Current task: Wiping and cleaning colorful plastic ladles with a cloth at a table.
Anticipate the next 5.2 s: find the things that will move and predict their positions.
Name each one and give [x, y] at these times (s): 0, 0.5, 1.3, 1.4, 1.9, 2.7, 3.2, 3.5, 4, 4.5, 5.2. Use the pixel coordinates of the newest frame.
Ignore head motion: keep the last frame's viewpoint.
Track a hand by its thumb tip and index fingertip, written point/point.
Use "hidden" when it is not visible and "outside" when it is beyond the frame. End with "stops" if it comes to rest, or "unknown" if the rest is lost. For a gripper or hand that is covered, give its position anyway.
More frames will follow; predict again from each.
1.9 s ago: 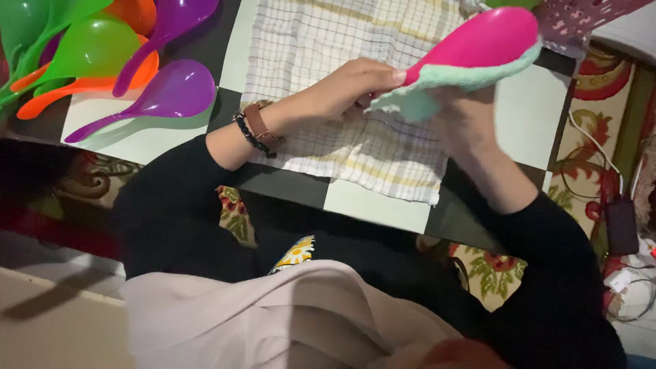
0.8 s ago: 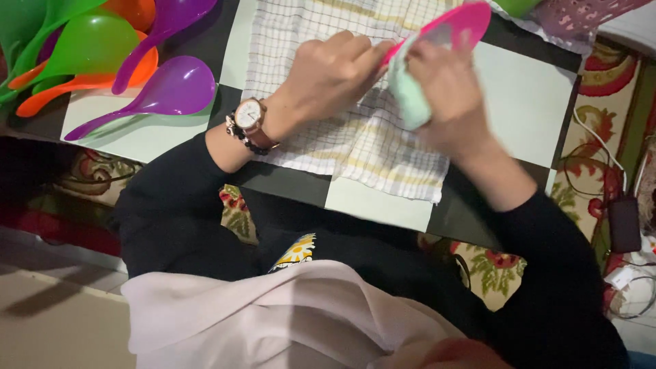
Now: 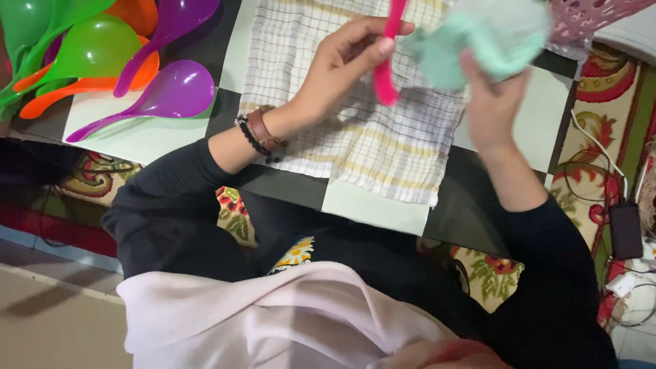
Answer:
pink plastic ladle: [394, 21] [388, 32] [376, 28] [370, 25] [382, 55] [376, 58] [362, 50] [372, 52] [355, 33] [356, 36] [395, 75]
mint green cloth: [482, 43] [415, 75] [426, 75] [426, 75] [429, 82] [425, 81] [420, 88] [422, 86] [397, 96] [461, 57] [416, 66]
white checkered towel: [354, 103] [354, 103] [354, 103] [354, 103] [354, 103] [354, 103] [354, 103] [354, 103] [354, 103] [373, 100] [374, 108]
left hand: [388, 49]/[406, 32] [397, 70]/[400, 51] [385, 63]/[381, 13] [373, 45]/[374, 8] [406, 92]/[408, 47] [398, 97]/[403, 63] [389, 82]/[390, 23] [392, 93]/[401, 35] [369, 37]/[380, 32] [338, 83]/[330, 36] [375, 90]/[380, 77]
right hand: [467, 58]/[493, 29] [405, 91]/[396, 87] [409, 85]/[409, 81] [407, 87]/[407, 80] [409, 98]/[408, 74] [402, 101]/[406, 78] [404, 97]/[402, 92] [401, 95]/[397, 89] [395, 104]/[392, 101] [467, 75]/[474, 68] [434, 74]/[427, 51]

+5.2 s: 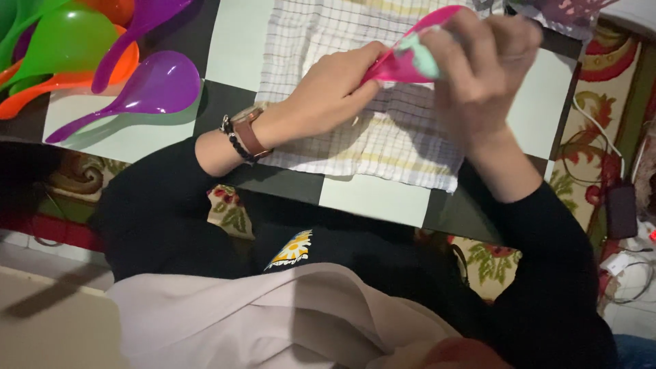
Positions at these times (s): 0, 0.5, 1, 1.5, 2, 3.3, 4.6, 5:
pink plastic ladle: [398, 64] [418, 23] [409, 32] [410, 44] [413, 41] [433, 28] [434, 39] [483, 30]
mint green cloth: [420, 53] [425, 43] [439, 29] [479, 15] [473, 37] [445, 58] [560, 47] [428, 59]
left hand: [376, 80]/[383, 66] [367, 59]/[395, 38] [371, 72]/[401, 41] [369, 74]/[402, 43] [371, 70]/[400, 38] [384, 67]/[405, 17] [388, 70]/[398, 51] [381, 79]/[388, 59]
right hand: [439, 63]/[432, 38] [410, 88]/[410, 37] [408, 76]/[402, 65] [460, 51]/[450, 19] [478, 62]/[482, 40] [456, 55]/[457, 26] [491, 63]/[485, 40] [417, 78]/[400, 60]

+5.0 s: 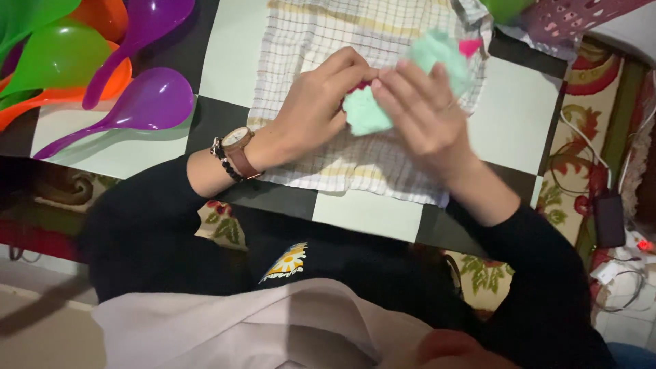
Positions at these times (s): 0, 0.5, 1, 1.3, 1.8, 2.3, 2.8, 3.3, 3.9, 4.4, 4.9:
pink plastic ladle: [466, 47] [413, 50] [421, 50] [410, 51] [414, 58] [428, 69] [417, 62] [414, 59] [435, 63] [428, 67] [434, 67]
mint green cloth: [415, 74] [449, 71] [470, 57] [455, 57] [448, 66] [436, 96] [437, 79] [460, 72] [445, 90] [479, 70] [426, 104]
left hand: [370, 93]/[377, 74] [379, 93]/[378, 74] [381, 97]/[380, 81] [376, 95]/[376, 79] [379, 96]/[376, 83] [382, 113]/[382, 99] [376, 108]/[376, 94] [378, 96]/[374, 82] [383, 111]/[387, 93] [380, 100]/[386, 84] [384, 105]/[385, 89]
right hand: [405, 92]/[388, 75] [428, 76]/[429, 60] [454, 74]/[447, 60] [434, 79]/[431, 70] [437, 68]/[433, 76] [414, 104]/[410, 102] [406, 97]/[411, 88] [432, 86]/[444, 72] [427, 92]/[426, 92] [456, 75]/[465, 61] [424, 92]/[435, 89]

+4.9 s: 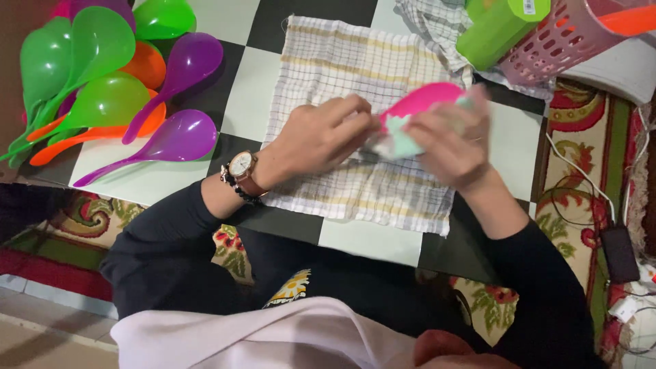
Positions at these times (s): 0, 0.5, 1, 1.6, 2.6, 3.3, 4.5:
pink plastic ladle: [410, 103] [395, 99] [379, 114] [379, 120] [394, 103] [395, 93] [380, 129]
mint green cloth: [410, 133] [412, 120] [400, 131] [399, 136] [412, 130] [417, 120] [425, 92]
left hand: [371, 136]/[370, 122] [362, 115]/[368, 95] [432, 304]/[460, 289] [392, 261]/[433, 239] [371, 123]/[381, 84] [368, 126]/[364, 114] [366, 128]/[382, 129]
right hand: [408, 123]/[416, 121] [422, 112]/[419, 114] [421, 127]/[406, 125] [411, 130]/[403, 132] [419, 121]/[416, 123] [409, 119]/[415, 110] [418, 106]/[416, 102]

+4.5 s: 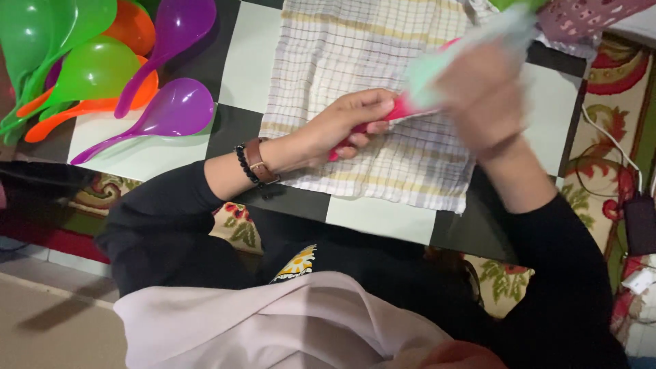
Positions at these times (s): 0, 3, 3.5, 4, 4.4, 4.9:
mint green cloth: [451, 64] [418, 110] [423, 117] [482, 33] [378, 25] [397, 34]
purple plastic ladle: [176, 31] [176, 31] [188, 33] [392, 31] [362, 79] [368, 57]
left hand: [382, 106]/[400, 106] outside [186, 50]/[167, 32] [361, 36]/[374, 25] [360, 59]/[373, 49] [351, 64]/[369, 41]
right hand: [442, 81]/[440, 75] [402, 116]/[413, 100] [401, 111]/[409, 103] [493, 37]/[509, 13] [386, 67]/[370, 43] [395, 68]/[386, 46]

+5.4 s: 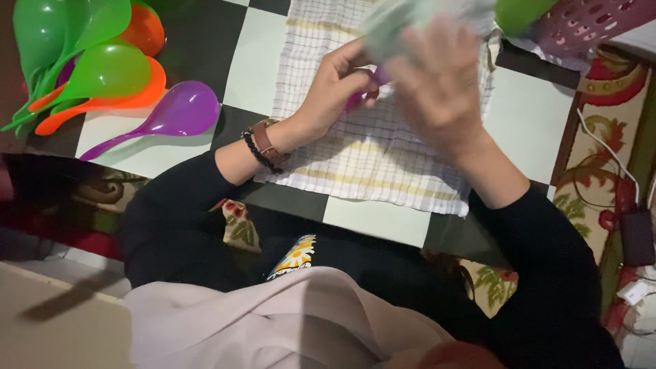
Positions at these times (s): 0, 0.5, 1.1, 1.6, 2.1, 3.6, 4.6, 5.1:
mint green cloth: [410, 23] [392, 24] [414, 29] [455, 66] [454, 57] [399, 65] [393, 92] [458, 80]
purple plastic ladle: [379, 76] [371, 72] [389, 67] [409, 62] [410, 74] [402, 32] [411, 35] [447, 30]
left hand: [372, 81]/[388, 56] [372, 82]/[382, 41] [385, 96]/[381, 36] [393, 94]/[397, 54] [396, 99]/[402, 60] [368, 57]/[395, 65] [382, 80]/[380, 28] [399, 102]/[414, 39]
right hand: [408, 74]/[407, 45] [403, 87]/[387, 47] [407, 82]/[398, 50] [465, 49]/[457, 40] [460, 45]/[449, 36] [408, 74]/[397, 66] [397, 99]/[404, 64] [441, 76]/[449, 50]

